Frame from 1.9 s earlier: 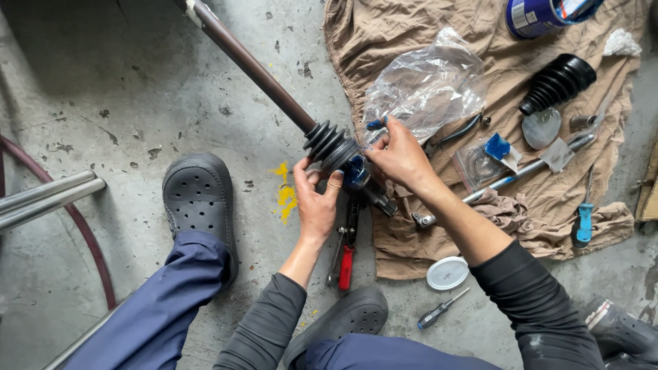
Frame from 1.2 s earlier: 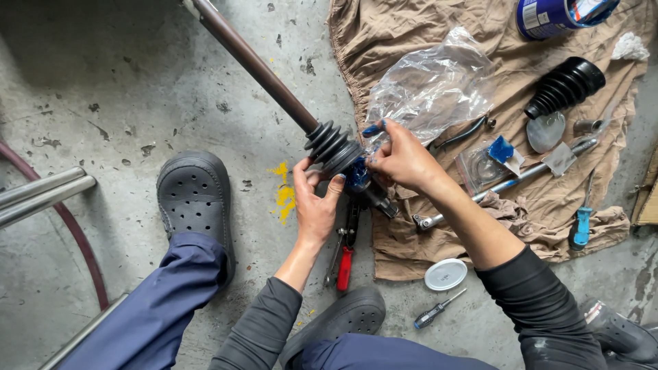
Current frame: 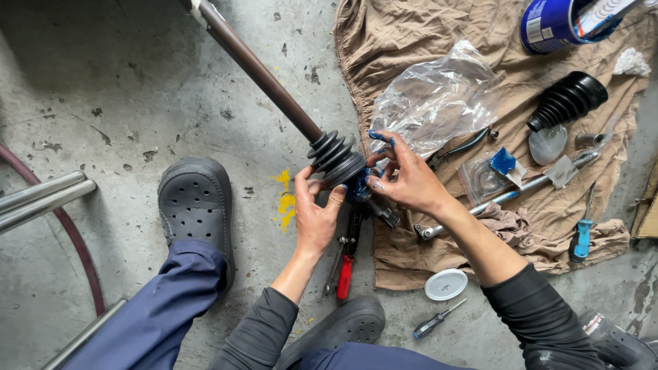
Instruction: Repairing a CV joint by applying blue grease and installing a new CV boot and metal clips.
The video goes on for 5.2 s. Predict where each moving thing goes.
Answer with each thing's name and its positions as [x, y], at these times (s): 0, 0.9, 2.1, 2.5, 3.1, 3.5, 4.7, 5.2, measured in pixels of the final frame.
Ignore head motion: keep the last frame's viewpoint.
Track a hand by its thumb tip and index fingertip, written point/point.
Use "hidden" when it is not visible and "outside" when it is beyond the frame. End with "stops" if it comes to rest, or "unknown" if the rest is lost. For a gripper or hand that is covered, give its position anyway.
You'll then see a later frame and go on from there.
left hand: [344, 186]/[313, 166] [345, 187]/[312, 165] [342, 189]/[311, 165] [342, 189]/[311, 163] [340, 183]/[308, 161] [346, 186]/[311, 164] [357, 188]/[315, 169] [356, 187]/[315, 168]
right hand: [369, 182]/[372, 133] [374, 189]/[369, 140] [365, 186]/[372, 149] [362, 188]/[367, 150] [355, 185]/[366, 148] [351, 190]/[384, 149] [350, 197]/[389, 159] [350, 196]/[381, 162]

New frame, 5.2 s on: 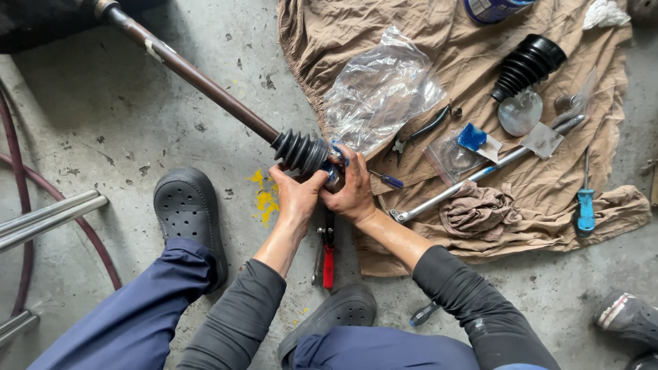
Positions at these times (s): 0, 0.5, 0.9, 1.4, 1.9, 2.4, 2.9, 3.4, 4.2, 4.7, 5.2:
left hand: [325, 174]/[288, 161] [326, 169]/[288, 163] [325, 176]/[288, 163] [304, 168]/[280, 155] [310, 172]/[282, 165] [310, 191]/[301, 179] [313, 188]/[303, 176] [313, 190]/[303, 177] [305, 193]/[305, 183] stops
right hand: [318, 182]/[339, 144] [323, 185]/[339, 152] [323, 185]/[343, 152] [321, 189]/[349, 149] [324, 186]/[347, 148] [319, 188]/[347, 148] [320, 190]/[349, 149] [320, 190]/[347, 149] [317, 196]/[341, 152] stops

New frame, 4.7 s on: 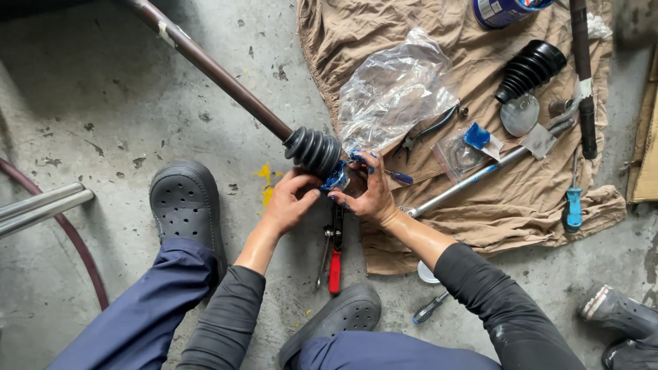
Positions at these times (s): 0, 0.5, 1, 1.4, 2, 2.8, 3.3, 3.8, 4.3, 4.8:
CV axle shaft with black boot and joint: [272, 122] [274, 123] [274, 121] [272, 121] [272, 120] [269, 118] [268, 118] [267, 116] [262, 114] [261, 109]
left hand: [314, 193]/[316, 183] [316, 196]/[318, 184] [309, 201]/[318, 182] [312, 205]/[322, 181] [314, 200]/[321, 178] [332, 194]/[334, 175] [329, 194]/[330, 178] [332, 179]/[329, 177] [331, 177]/[332, 184] [333, 171]/[338, 180]

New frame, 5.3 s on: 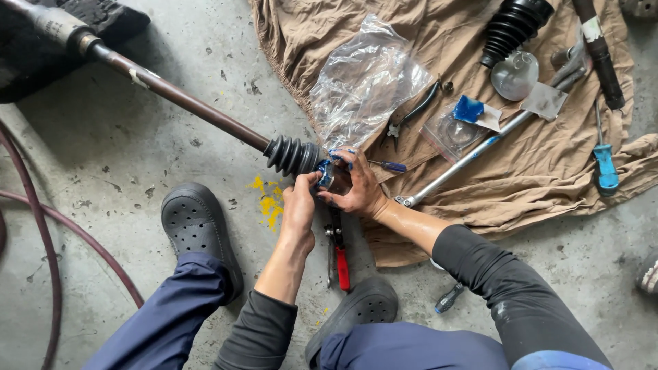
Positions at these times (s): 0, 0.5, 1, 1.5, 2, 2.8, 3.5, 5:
CV axle shaft with black boot and joint: [245, 134] [242, 132] [232, 120] [241, 128] [209, 105] stops
left hand: [309, 175]/[315, 180] [311, 177]/[320, 171] [283, 147]/[313, 168] [277, 184]/[284, 152] [279, 145]/[270, 83] [267, 122]/[236, 79] [330, 124]/[334, 42] [388, 135]/[426, 47]
right hand: [318, 195]/[336, 149] [323, 196]/[341, 150] [373, 150]/[331, 154] [392, 154]/[324, 165] [355, 140]/[340, 126] [325, 175]/[330, 135] [623, 305]/[562, 237] [585, 277]/[656, 211]

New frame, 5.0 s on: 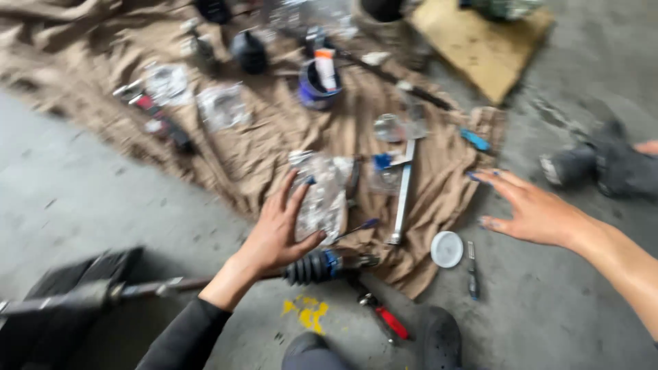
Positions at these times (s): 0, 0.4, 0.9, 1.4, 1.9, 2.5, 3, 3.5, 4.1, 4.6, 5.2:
small crumpled brown rag: hidden hidden [299, 168] [253, 181] [276, 190] [306, 244] [305, 252] [331, 276] [277, 262] [294, 291] hidden
left hand: [318, 235]/[302, 181] [293, 239]/[279, 188] [317, 265]/[305, 202] [246, 203]/[238, 192] [266, 202]/[254, 174] [297, 231]/[305, 232] [303, 284]/[289, 249] [338, 293]/[313, 250] [264, 264]/[274, 245] [276, 274]/[266, 258] [466, 211]/[442, 170]
right hand: [482, 226]/[470, 171] [485, 231]/[466, 191] [486, 187]/[477, 145] [441, 195]/[419, 169] [272, 205]/[257, 210] [301, 264]/[282, 249] [301, 266]/[290, 242] [345, 258]/[319, 251] [281, 276]/[282, 249] [295, 316]/[301, 293] [376, 221]/[372, 209]

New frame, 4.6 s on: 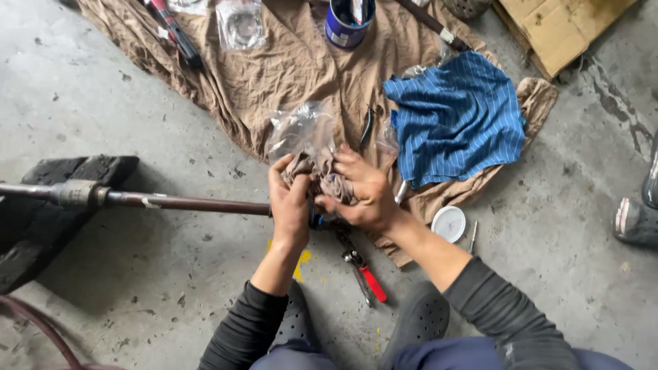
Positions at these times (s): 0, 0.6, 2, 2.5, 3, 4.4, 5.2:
CV axle shaft with black boot and joint: [195, 203] [195, 203] [180, 213] [183, 219] [174, 200] [179, 192] [165, 185]
small crumpled brown rag: [321, 177] hidden [435, 177] stops
left hand: [303, 169]/[296, 155] [502, 134]/[488, 88] [267, 250]/[271, 208] [268, 251]/[274, 208] [269, 234]/[269, 191] [268, 218]/[261, 184] [267, 217]/[268, 177]
right hand: [317, 202]/[325, 182] [403, 152]/[401, 140] [368, 260]/[355, 246] [367, 254]/[354, 242] [354, 155]/[350, 143] [355, 105]/[351, 77] outside

